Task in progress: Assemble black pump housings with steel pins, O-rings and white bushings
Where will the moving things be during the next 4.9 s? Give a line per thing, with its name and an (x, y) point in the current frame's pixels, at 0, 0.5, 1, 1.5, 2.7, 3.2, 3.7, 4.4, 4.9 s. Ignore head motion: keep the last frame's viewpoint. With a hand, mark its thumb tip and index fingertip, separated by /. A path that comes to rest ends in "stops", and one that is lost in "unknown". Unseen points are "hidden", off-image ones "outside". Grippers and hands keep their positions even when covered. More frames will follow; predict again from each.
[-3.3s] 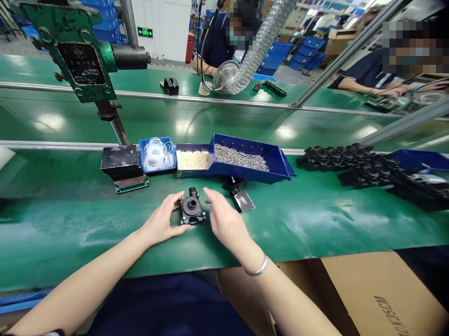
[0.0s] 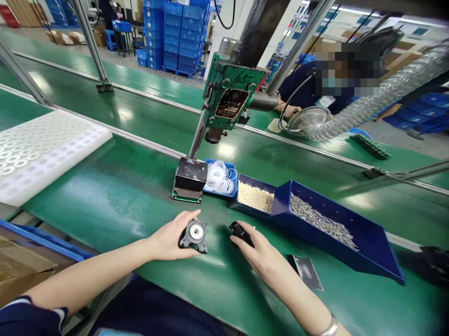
black pump body with white rotor: (194, 235) (195, 234) (192, 236) (188, 236) (190, 240) (186, 175) (193, 168) (195, 176) (222, 241)
black pump cover with steel pin: (241, 233) (228, 215) (201, 219) (198, 229) (199, 231) (192, 158) (198, 157) (201, 165) (229, 233)
press lever with red knob: (298, 47) hidden hidden hidden hidden hidden (281, 120) (431, 113) (304, 57)
left hand: (197, 255)/(199, 211) (199, 255)/(198, 210) (198, 256)/(193, 206) (199, 256)/(194, 206) (196, 262)/(199, 227) (195, 179)/(191, 154) (200, 175)/(197, 150) (200, 189)/(196, 160) (220, 252)/(221, 227)
right hand: (249, 247)/(232, 238) (236, 210)/(231, 207) (206, 221)/(206, 214) (198, 238)/(196, 228) (197, 239)/(200, 218) unknown

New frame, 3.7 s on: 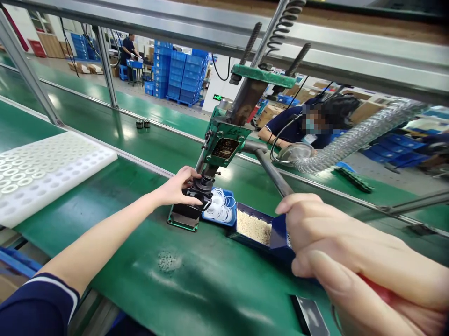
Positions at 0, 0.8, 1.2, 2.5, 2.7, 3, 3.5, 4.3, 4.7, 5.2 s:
black pump body with white rotor: (196, 198) (199, 206) (224, 278) (230, 283) stops
black pump cover with steel pin: (201, 188) (205, 196) (231, 268) (236, 272) stops
press lever with red knob: (275, 175) (375, 188) (288, 121) stops
small steel screw: hidden hidden hidden (277, 299) (253, 298) (243, 294) stops
small steel screw: hidden hidden hidden (309, 235) (253, 236) (229, 240) (236, 256) hidden hidden hidden
left hand: (203, 205)/(200, 179) (203, 219)/(199, 189) (221, 290)/(222, 260) (314, 238)/(306, 237) (253, 236)/(250, 236) (228, 240)/(228, 240) (235, 255)/(231, 254) (310, 244)/(302, 241) (307, 244)/(304, 243) (313, 240)/(310, 239)

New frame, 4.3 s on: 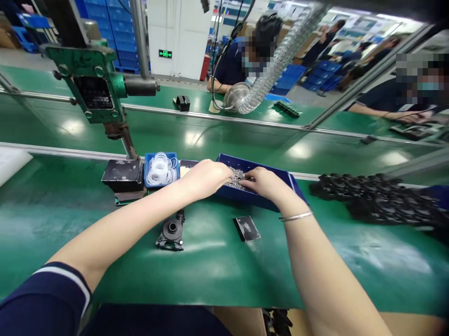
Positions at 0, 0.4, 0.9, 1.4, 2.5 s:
small steel screw: hidden hidden (226, 173) (159, 232) (165, 242)
small steel screw: hidden hidden (247, 176) (202, 205) (190, 217)
left hand: (226, 179)/(226, 179) (234, 180)/(233, 180) (225, 175)/(226, 176) (159, 230)/(155, 231) (163, 240)/(159, 243)
right hand: (242, 181)/(247, 180) (243, 178)/(248, 182) (247, 176)/(248, 176) (206, 202)/(210, 200) (195, 223)/(191, 219)

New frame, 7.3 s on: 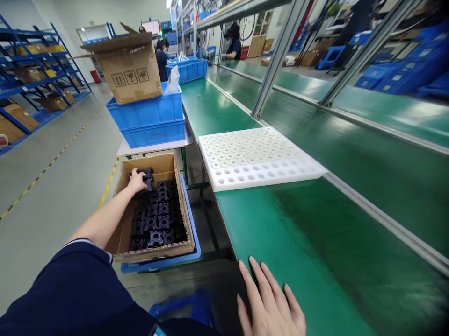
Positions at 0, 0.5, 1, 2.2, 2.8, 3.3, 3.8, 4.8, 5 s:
bunch of black pump housings: (146, 179) (241, 255) outside (366, 334) (370, 320) outside outside (323, 268) (335, 280)
left hand: (153, 177)/(147, 175) (228, 233)/(229, 231) outside (342, 312)/(330, 276) (288, 258)/(281, 239) outside outside (308, 275)/(347, 290) (318, 276)/(373, 293)
right hand: (245, 294)/(242, 263) outside outside outside/(361, 325) outside/(370, 310) outside unknown

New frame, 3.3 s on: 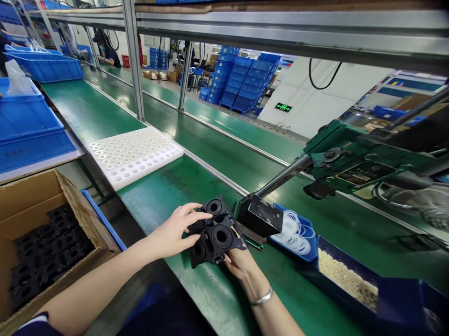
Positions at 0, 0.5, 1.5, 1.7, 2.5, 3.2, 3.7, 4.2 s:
bunch of black pump housings: (214, 231) (215, 231) (182, 209) (184, 211) (177, 211) (184, 215) (184, 214) (184, 211)
left hand: (199, 237)/(212, 218) (195, 243)/(218, 231) (176, 217)/(193, 213) (177, 214)/(197, 207) (165, 198)/(181, 198) (169, 209)/(186, 197) (169, 205)/(186, 196) (171, 205)/(188, 196)

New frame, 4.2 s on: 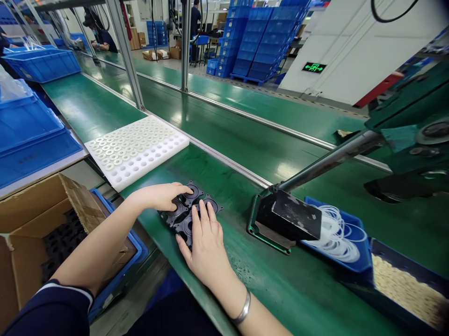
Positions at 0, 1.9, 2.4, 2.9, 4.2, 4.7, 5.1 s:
bunch of black pump housings: (189, 213) (173, 195) stops
pair of black pump housings: hidden hidden (31, 209) (167, 227) (233, 237) (227, 234) (249, 246)
pair of black pump housings: hidden hidden (42, 223) (152, 277) (229, 270) (216, 264) (266, 296)

